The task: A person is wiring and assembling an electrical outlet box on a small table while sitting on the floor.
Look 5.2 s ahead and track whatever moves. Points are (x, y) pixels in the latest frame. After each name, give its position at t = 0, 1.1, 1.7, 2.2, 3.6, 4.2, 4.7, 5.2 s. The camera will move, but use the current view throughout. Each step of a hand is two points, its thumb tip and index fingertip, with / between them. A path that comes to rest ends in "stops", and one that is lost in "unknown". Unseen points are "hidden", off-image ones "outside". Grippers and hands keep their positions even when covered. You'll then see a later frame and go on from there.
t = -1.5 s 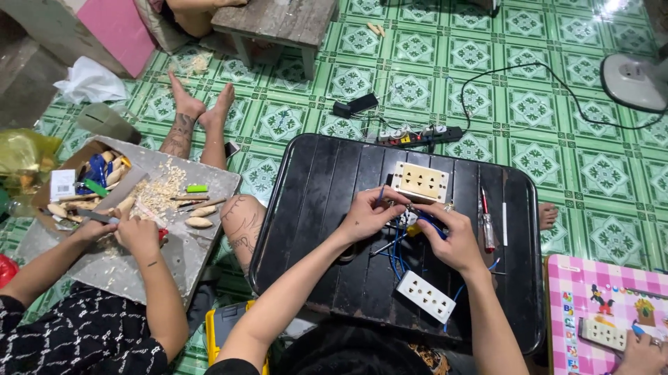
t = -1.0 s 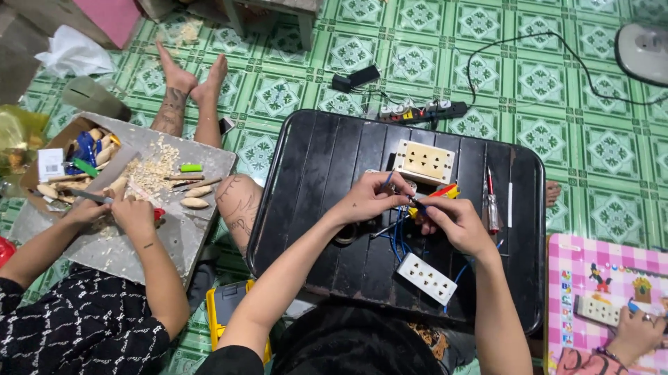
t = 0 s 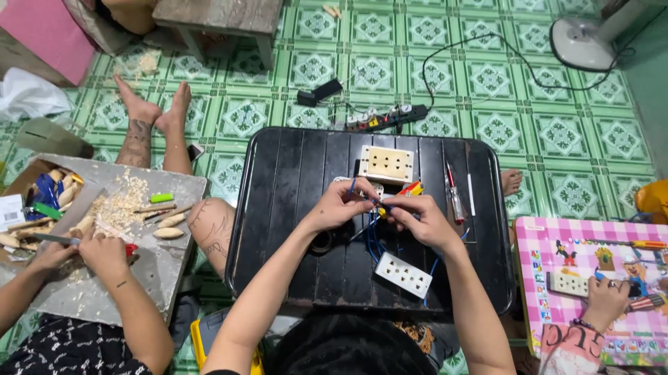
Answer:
blue-handled cutting pliers: (397, 210) (396, 210) (401, 204) (397, 206) (411, 245) (416, 248) (426, 223) (402, 216)
blue electrical wire: (354, 186) (354, 186) (349, 182) (348, 183) (386, 227) (385, 225) (376, 210) (365, 197)
left hand: (378, 205)/(378, 196) (376, 200)/(376, 195) (375, 194)/(373, 190) (370, 193)/(369, 191) (386, 229)/(386, 225) (385, 227)/(386, 225) (392, 213)/(393, 208) (381, 196)/(382, 193)
right hand: (393, 210)/(379, 200) (396, 207)/(381, 201) (390, 204)/(385, 191) (387, 205)/(386, 192) (407, 228)/(409, 254) (410, 231)/(407, 253) (428, 214)/(412, 219) (394, 215)/(393, 199)

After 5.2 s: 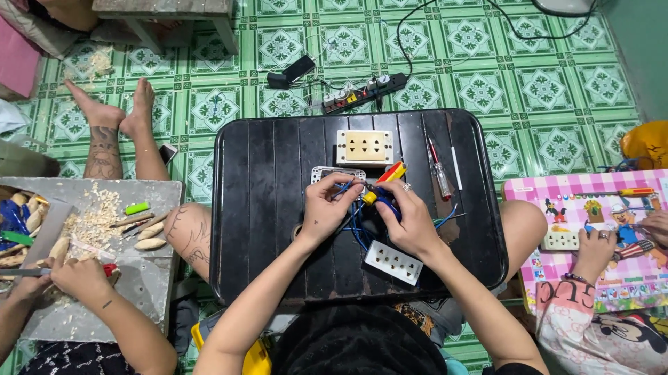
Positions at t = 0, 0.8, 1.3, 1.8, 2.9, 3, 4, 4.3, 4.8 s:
blue-handled cutting pliers: (386, 202) (388, 206) (389, 207) (389, 209) (398, 234) (398, 235) (404, 230) (394, 226) (393, 230)
blue electrical wire: (345, 187) (350, 192) (351, 193) (353, 194) (374, 219) (374, 219) (353, 193) (348, 185) (346, 183)
left hand: (363, 184)/(362, 181) (367, 191)/(365, 187) (369, 192)/(367, 189) (368, 195)/(367, 191) (371, 222)/(370, 212) (371, 222)/(370, 212) (370, 191)/(370, 190) (369, 196)/(365, 196) (375, 207)/(366, 190)
right hand: (378, 202)/(375, 186) (380, 206)/(376, 190) (381, 207)/(377, 192) (381, 208)/(378, 197) (389, 218)/(394, 238) (390, 218)/(394, 239) (407, 219)/(389, 228) (397, 218)/(377, 227) (395, 218)/(377, 232)

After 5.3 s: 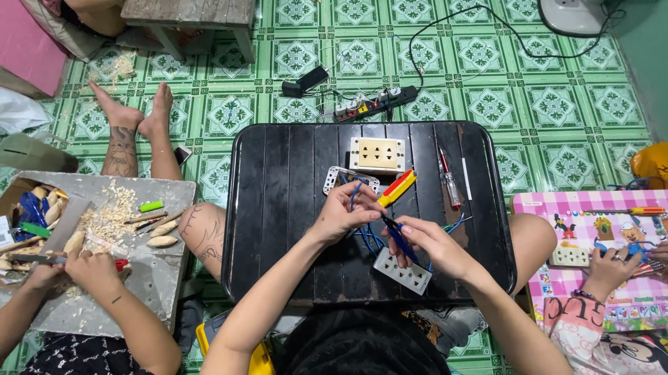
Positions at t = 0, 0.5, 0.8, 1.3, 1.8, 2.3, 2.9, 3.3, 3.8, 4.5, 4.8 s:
blue-handled cutting pliers: (399, 237) (397, 238) (400, 237) (395, 230) (395, 225) (398, 226) (403, 228) (410, 237) stops
blue electrical wire: (355, 192) (355, 191) (355, 193) (352, 189) (354, 194) (356, 194) (356, 196) (366, 200) (365, 200) (370, 204) (368, 206)
left hand: (384, 217)/(378, 198) (383, 216)/(378, 195) (383, 217)/(379, 195) (381, 211)/(377, 192) (384, 215)/(380, 196) (386, 217)/(381, 199) (386, 218)/(380, 201) (388, 224)/(387, 206) (390, 222)/(389, 204) (390, 221)/(395, 205) (390, 223)/(391, 196)
right hand: (404, 225)/(384, 242) (403, 227)/(384, 242) (404, 226)/(388, 242) (400, 219)/(388, 238) (401, 217)/(388, 234) (405, 217)/(391, 233) (404, 217)/(397, 236) (407, 225)/(409, 246) (408, 228)/(408, 250) (411, 225)/(404, 245) (408, 222)/(418, 244)

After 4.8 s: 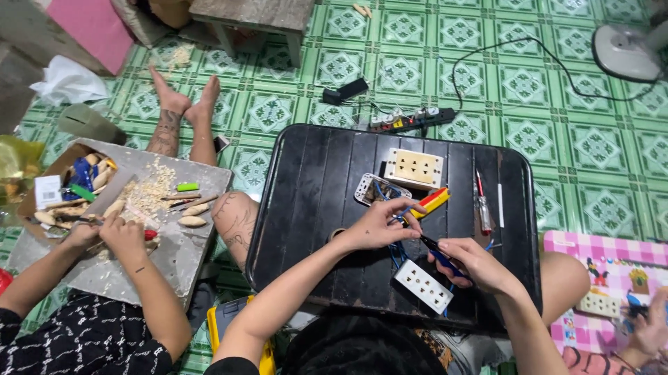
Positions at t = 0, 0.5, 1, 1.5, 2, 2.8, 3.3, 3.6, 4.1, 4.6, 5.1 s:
blue-handled cutting pliers: (441, 256) (446, 251) (437, 260) (452, 257) (483, 190) (493, 188) (466, 204) (464, 209) (466, 225) stops
blue electrical wire: (400, 217) (403, 213) (401, 216) (400, 218) (402, 237) (395, 252) (383, 192) (383, 194) (384, 211) (384, 212) (378, 188)
left hand: (419, 237)/(425, 210) (419, 238)/(425, 210) (420, 232)/(424, 227) (417, 230)/(419, 226) (405, 241)/(413, 237) (404, 239)/(405, 237) (419, 224)/(418, 224) (396, 189)/(403, 188) (411, 209)/(417, 205) (411, 211)/(414, 207) (408, 218)/(403, 224)
right hand: (437, 239)/(444, 263) (437, 242)/(444, 264) (438, 241)/(428, 262) (459, 241)/(446, 258) (504, 188)/(488, 179) (479, 196)/(495, 169) (447, 207)/(462, 195) (446, 202)/(457, 193) (417, 211)/(415, 208) (416, 214)/(415, 214) (413, 220)/(412, 222)

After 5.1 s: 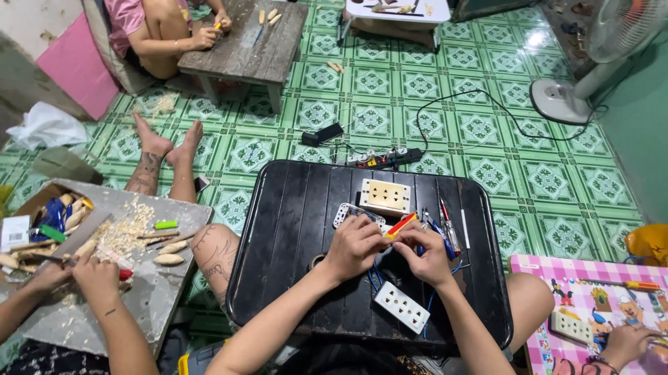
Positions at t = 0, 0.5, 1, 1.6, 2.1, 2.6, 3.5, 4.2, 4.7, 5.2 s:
left hand: (389, 239)/(384, 245) (388, 235)/(384, 238) (384, 232)/(383, 234) (387, 232)/(382, 234) (382, 230)/(383, 233) (385, 232)/(383, 233) (384, 230)/(381, 234) (381, 229)/(380, 232) (381, 229)/(383, 232) (378, 219)/(375, 217)
right hand: (394, 242)/(393, 244) (395, 239)/(393, 239) (392, 237)/(392, 239) (392, 235)/(393, 235) (391, 237)/(390, 238) (394, 241)/(395, 242) (390, 238)/(390, 239) (393, 239)/(394, 233) (393, 239)/(404, 223) (401, 234)/(409, 237)

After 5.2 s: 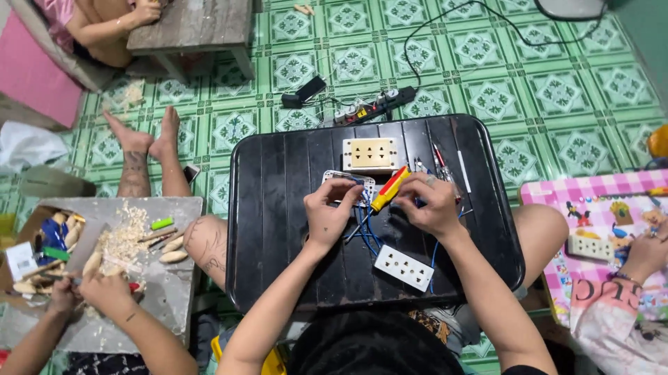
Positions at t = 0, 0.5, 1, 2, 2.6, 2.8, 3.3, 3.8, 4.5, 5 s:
left hand: (360, 185)/(356, 183) (361, 191)/(367, 183) (338, 200)/(343, 175) (334, 177)/(336, 178) (334, 178)/(336, 179) (334, 177)/(336, 179) (334, 178)/(335, 180) (334, 179)/(336, 180) (331, 185)/(339, 179) (335, 187)/(341, 178)
right hand: (388, 197)/(398, 197) (394, 182)/(392, 178) (392, 184)/(392, 181) (392, 184)/(392, 179) (391, 185)/(392, 180) (389, 187)/(389, 183) (390, 186)/(391, 183) stops

